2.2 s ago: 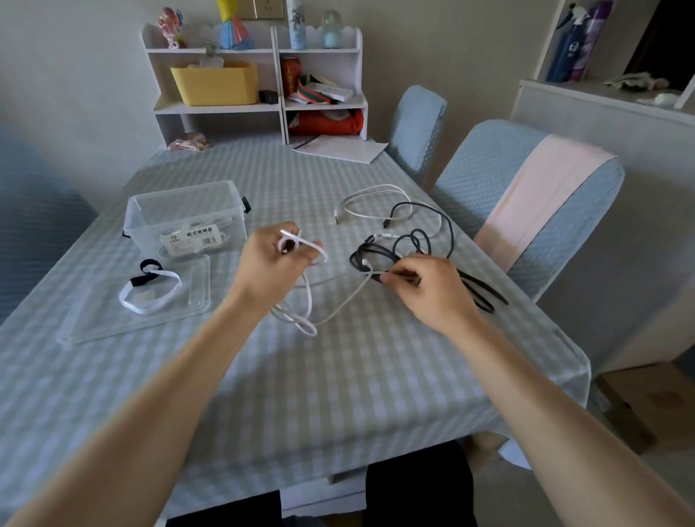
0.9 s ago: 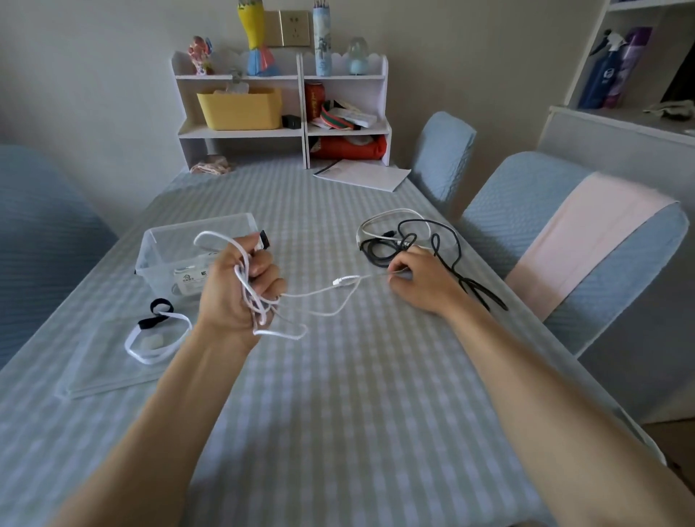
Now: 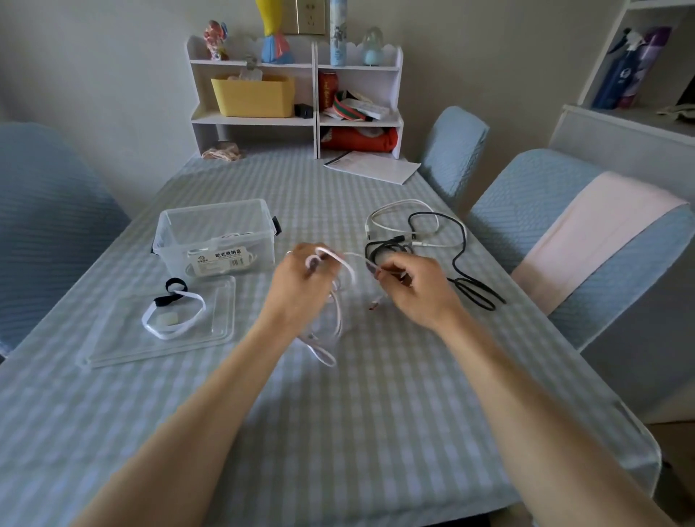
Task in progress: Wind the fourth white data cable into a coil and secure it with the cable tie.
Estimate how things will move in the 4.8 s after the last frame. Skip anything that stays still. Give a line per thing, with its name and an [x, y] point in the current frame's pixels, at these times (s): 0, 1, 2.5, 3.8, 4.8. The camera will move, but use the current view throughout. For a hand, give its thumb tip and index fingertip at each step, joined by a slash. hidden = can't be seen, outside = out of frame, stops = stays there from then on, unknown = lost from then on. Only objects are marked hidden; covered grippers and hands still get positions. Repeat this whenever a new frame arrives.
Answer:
long white USB cable: [331, 293] [320, 304] [388, 246] [354, 315] [296, 369]
left hand: [341, 258]/[339, 271] [318, 248]/[331, 262] [354, 264]/[364, 234] [377, 316]/[372, 352] [307, 299]/[310, 305]
right hand: [379, 274]/[380, 282] [339, 322]/[347, 312] [422, 224]/[419, 226] [510, 184]/[504, 177] [331, 303]/[329, 303]

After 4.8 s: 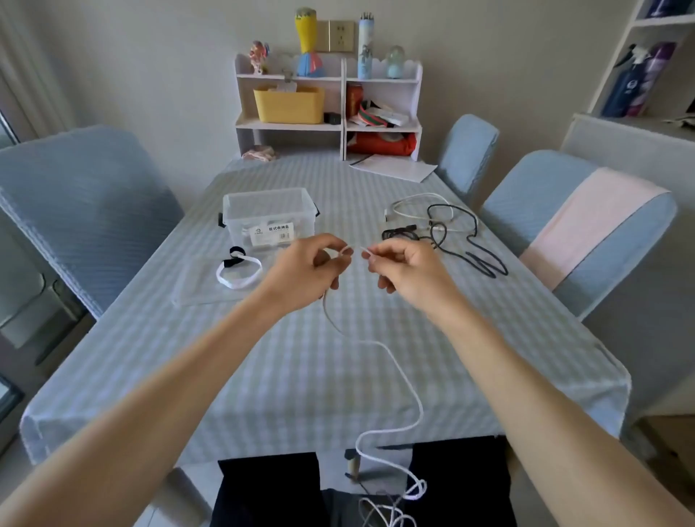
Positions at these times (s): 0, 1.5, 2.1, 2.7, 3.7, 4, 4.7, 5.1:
long white USB cable: [339, 304] [358, 264] [354, 258] [350, 247] [337, 258] [338, 256] [331, 246] [316, 242]
left hand: [349, 251]/[350, 257] [326, 248]/[331, 249] [335, 255]/[339, 260] [311, 234]/[324, 243] [317, 226]/[327, 245] [318, 228]/[329, 244] [319, 229]/[335, 241] [290, 222]/[298, 229]
right hand: [366, 255]/[364, 256] [359, 257]/[359, 259] [353, 266]/[349, 268] [371, 249]/[366, 254] [345, 258]/[342, 268] [349, 257]/[350, 262] [347, 259]/[345, 267] [363, 252]/[372, 259]

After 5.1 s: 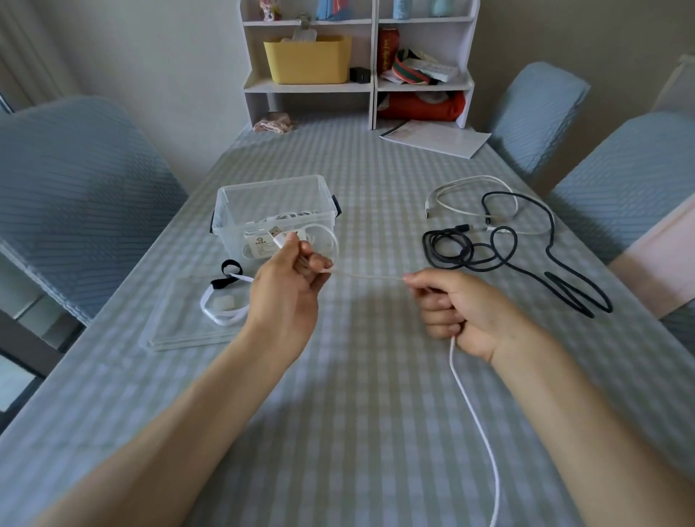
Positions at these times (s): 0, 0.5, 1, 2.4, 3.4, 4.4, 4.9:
long white USB cable: [335, 266] [365, 269] [369, 299] [340, 271] [348, 272] [304, 240] [357, 305]
left hand: [298, 234]/[308, 250] [349, 236]/[363, 244] [362, 261]/[369, 282] [314, 225]/[318, 245] [328, 221]/[320, 247] [273, 199]/[273, 229] [357, 244]/[366, 281]
right hand: [401, 278]/[415, 292] [401, 234]/[410, 248] [378, 262]/[380, 274] [361, 262]/[362, 286] [369, 258]/[367, 280] [423, 227]/[437, 248] [389, 232]/[400, 263]

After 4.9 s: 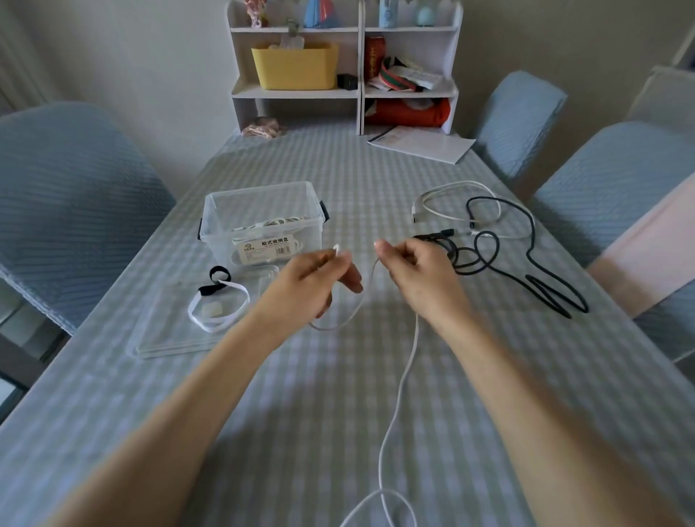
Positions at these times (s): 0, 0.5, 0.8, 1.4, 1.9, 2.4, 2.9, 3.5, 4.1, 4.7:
long white USB cable: [345, 310] [336, 298] [310, 285] [327, 287] [331, 288] [345, 283] [318, 251] [348, 297] [348, 300] [326, 287]
left hand: [345, 250]/[355, 287] [326, 241]/[343, 268] [306, 240]/[321, 254] [313, 243]/[331, 248] [327, 258]/[338, 264] [354, 278]/[369, 295] [316, 234]/[311, 273] [332, 260]/[316, 281] [334, 260]/[334, 273] [309, 244]/[301, 264]
right hand: [377, 238]/[387, 269] [394, 234]/[402, 261] [405, 242]/[412, 262] [359, 262]/[404, 288] [387, 264]/[405, 275] [395, 230]/[397, 254] [418, 247]/[415, 269] [345, 267]/[342, 278] [358, 281]/[357, 283] [355, 268]/[353, 288]

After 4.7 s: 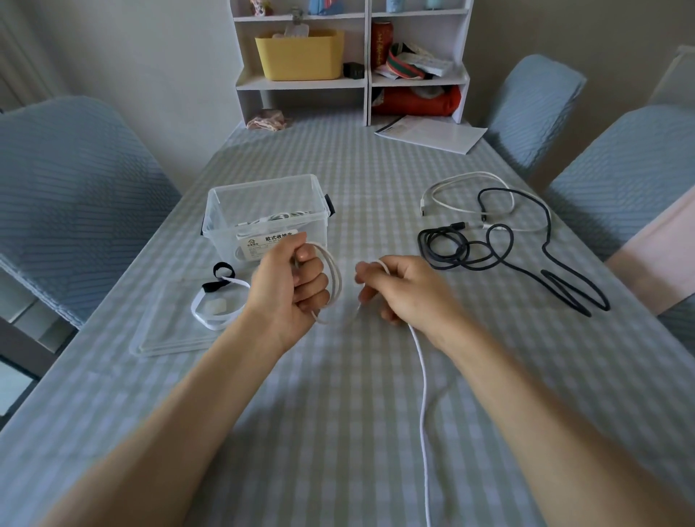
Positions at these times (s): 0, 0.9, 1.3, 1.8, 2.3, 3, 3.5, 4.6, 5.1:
long white USB cable: [329, 285] [314, 272] [302, 260] [353, 296] [293, 278] [332, 268] [304, 253] [303, 266] [345, 257]
left hand: [311, 239]/[302, 261] [306, 233]/[327, 237] [280, 226]/[288, 224] [353, 266]/[354, 293] [281, 247]/[280, 270] [336, 250]/[353, 254] [294, 224]/[312, 216] [303, 241]/[326, 260] [334, 240]/[359, 248]
right hand: [359, 265]/[357, 285] [335, 302]/[334, 328] [356, 295]/[362, 325] [380, 264]/[399, 288] [426, 253]/[450, 265] [370, 255]/[348, 264] [344, 293]/[348, 326] [381, 261]/[410, 284] [362, 271]/[348, 284]

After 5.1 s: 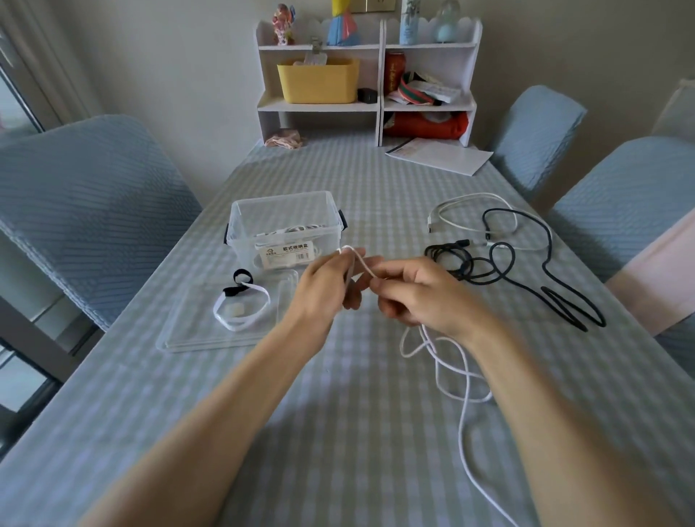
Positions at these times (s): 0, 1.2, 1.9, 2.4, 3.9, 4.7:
long white USB cable: [354, 267] [374, 295] [368, 353] [370, 379] [310, 377] [371, 292]
left hand: [345, 252]/[367, 260] [398, 307]/[357, 311] [356, 317]/[345, 344] [358, 331]/[347, 361] [302, 327]/[284, 341] [407, 296]/[354, 319]
right hand: [369, 280]/[357, 292] [387, 297]/[388, 297] [477, 341]/[477, 338] [469, 351]/[508, 311] [371, 378]/[383, 417] [434, 285]/[469, 339]

